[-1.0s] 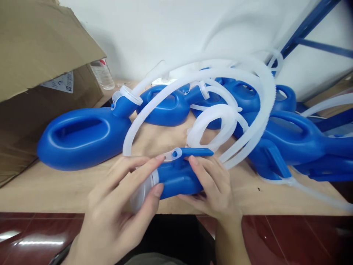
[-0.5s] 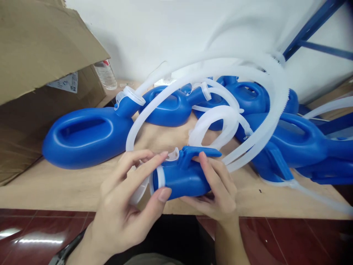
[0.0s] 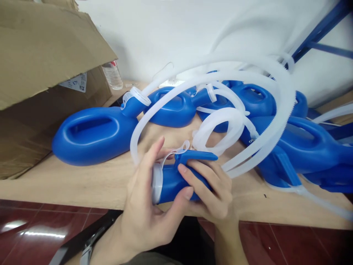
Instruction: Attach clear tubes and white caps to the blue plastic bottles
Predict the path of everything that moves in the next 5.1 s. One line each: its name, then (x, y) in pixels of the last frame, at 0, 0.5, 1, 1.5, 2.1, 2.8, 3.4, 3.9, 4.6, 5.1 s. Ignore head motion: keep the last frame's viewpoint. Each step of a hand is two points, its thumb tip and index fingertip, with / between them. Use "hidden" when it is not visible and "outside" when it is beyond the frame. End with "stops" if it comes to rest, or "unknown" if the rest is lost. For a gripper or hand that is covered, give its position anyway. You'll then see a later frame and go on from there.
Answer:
small blue bottle with straight handle: (181, 182) (184, 179) (194, 192) (188, 193) (187, 186) (192, 184) (217, 191) (217, 193) (217, 194) (205, 195)
white cap with strap: (156, 183) (161, 177) (167, 200) (161, 203) (163, 191) (173, 199) (195, 211) (194, 213) (195, 217) (183, 211)
long clear corrugated tube: (287, 92) (281, 92) (287, 89) (293, 82) (314, 77) (265, 88) (285, 87) (290, 83) (288, 83) (271, 93)
left hand: (186, 187)/(167, 137) (187, 185)/(163, 132) (186, 146)/(187, 147) (192, 163)/(186, 162) (195, 161)/(188, 163) (193, 159)/(185, 182) (210, 179)/(220, 197) (201, 178)/(198, 190) (198, 179)/(196, 193) (195, 165)/(189, 179)
right hand: (175, 191)/(175, 166) (178, 187)/(176, 164) (182, 205)/(183, 178) (177, 203)/(181, 181) (188, 195)/(183, 171) (167, 210)/(195, 145) (204, 175)/(204, 163) (207, 176)/(206, 166) (206, 179)/(207, 171) (197, 186)/(205, 152)

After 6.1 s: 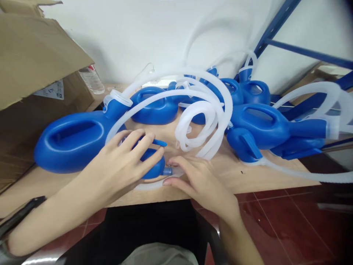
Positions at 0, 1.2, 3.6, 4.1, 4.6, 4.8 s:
small blue bottle with straight handle: (145, 162) (136, 157) (122, 170) (117, 171) (116, 170) (116, 168)
long clear corrugated tube: (224, 92) (223, 86) hidden (218, 66) (213, 70) (213, 72)
left hand: (149, 160)/(159, 151) (141, 156)/(156, 149) (114, 175)/(137, 158) (112, 176)/(128, 154) (122, 172)/(129, 154) (117, 168)/(129, 148)
right hand: (163, 172)/(166, 164) (159, 157)/(166, 162) unknown

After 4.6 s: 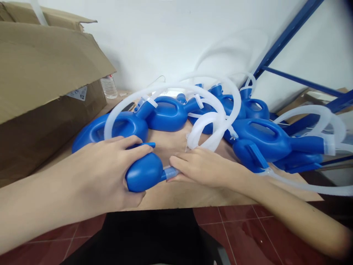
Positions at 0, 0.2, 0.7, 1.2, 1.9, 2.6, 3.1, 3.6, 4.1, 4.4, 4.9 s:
small blue bottle with straight handle: (138, 170) (140, 168) (137, 159) (139, 153) (135, 159) (134, 153) (134, 155) (132, 153) (135, 143) (134, 147) (136, 162)
white cap with strap: hidden hidden hidden hidden hidden hidden hidden hidden (101, 143) (101, 145) (99, 173)
long clear corrugated tube: (233, 88) (233, 90) (241, 84) (235, 82) (240, 94) (247, 90) (248, 91) (247, 89) (233, 97) (235, 97) (242, 85)
left hand: (143, 173)/(150, 155) (140, 168)/(152, 150) (142, 160)/(149, 146) (143, 159)/(152, 141) (134, 156)/(150, 148) (129, 153)/(147, 147) (131, 151)/(147, 147) (136, 151)/(146, 142) (131, 147)/(126, 121) (114, 136)/(123, 130) (136, 169)/(128, 156)
right hand: (165, 179)/(177, 170) (168, 178)/(178, 175) (164, 168)/(174, 166) (160, 167)/(172, 161) (165, 163)/(168, 172) (170, 161)/(168, 154) (167, 160)/(168, 160) (168, 166)/(167, 159) (183, 161)/(185, 155) (186, 158)/(180, 153) (181, 160)/(170, 155)

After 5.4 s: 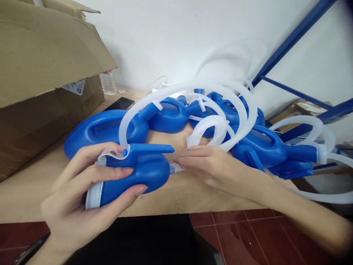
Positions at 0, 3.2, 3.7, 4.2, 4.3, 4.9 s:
small blue bottle with straight handle: (134, 175) hidden (130, 182) (128, 183) (128, 183) (122, 173)
white cap with strap: (94, 194) hidden (85, 200) (83, 200) (84, 200) (69, 196)
long clear corrugated tube: (247, 96) (269, 118) (292, 114) (276, 115) (280, 115) (288, 108)
right hand: (187, 163)/(171, 170) (208, 160)/(201, 170) (199, 161)/(182, 169) (191, 164)/(186, 169) (189, 164)/(185, 169) (165, 161)/(162, 163)

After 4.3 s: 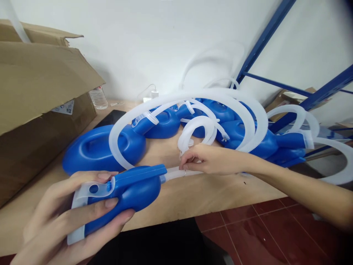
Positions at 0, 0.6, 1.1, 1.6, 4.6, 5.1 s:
small blue bottle with straight handle: (123, 196) (114, 187) (119, 199) (121, 191) (146, 198) (156, 185)
white cap with strap: (77, 220) (60, 219) (65, 233) (73, 223) (121, 206) hidden
long clear corrugated tube: (256, 110) (258, 105) (260, 105) (259, 106) hidden (250, 99)
left hand: (112, 205)/(111, 201) (107, 190)/(94, 193) (108, 209)/(99, 208) (113, 193)/(102, 196) (164, 172)/(166, 182) (164, 175)/(163, 194)
right hand: (183, 168)/(180, 173) (156, 169)/(153, 171) (156, 173)/(159, 178) (170, 191)/(153, 172) unknown

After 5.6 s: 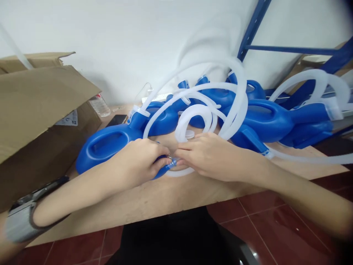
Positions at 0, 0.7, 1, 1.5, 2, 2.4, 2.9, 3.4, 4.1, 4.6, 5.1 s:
small blue bottle with straight handle: (161, 168) (153, 168) (150, 169) (158, 164) (152, 161) (151, 160) (137, 168) (97, 180) (120, 174) (143, 179) (146, 193)
white cap with strap: hidden (132, 182) (129, 182) hidden hidden hidden hidden (58, 190) hidden hidden hidden
long clear corrugated tube: (240, 75) (240, 79) (241, 78) (241, 72) (237, 76) (240, 75) (249, 89) (247, 48) (255, 69) (264, 70) (252, 83)
left hand: (170, 157)/(165, 165) (174, 157)/(172, 161) (169, 161)/(173, 163) (166, 158)/(173, 166) (172, 160)/(177, 153) (158, 175)/(158, 141) (130, 174)/(141, 152) (97, 183)/(88, 164) (115, 179)/(116, 157) (138, 184)/(143, 165) (137, 201)/(144, 180)
right hand: (185, 157)/(184, 162) (181, 156)/(182, 160) (191, 151)/(179, 159) (190, 156)/(176, 161) (181, 157)/(180, 158) (187, 154)/(180, 157) (210, 164)/(186, 159) (240, 136)/(290, 93) (248, 117)/(223, 122) (226, 132)/(255, 104) (221, 130)/(227, 115)

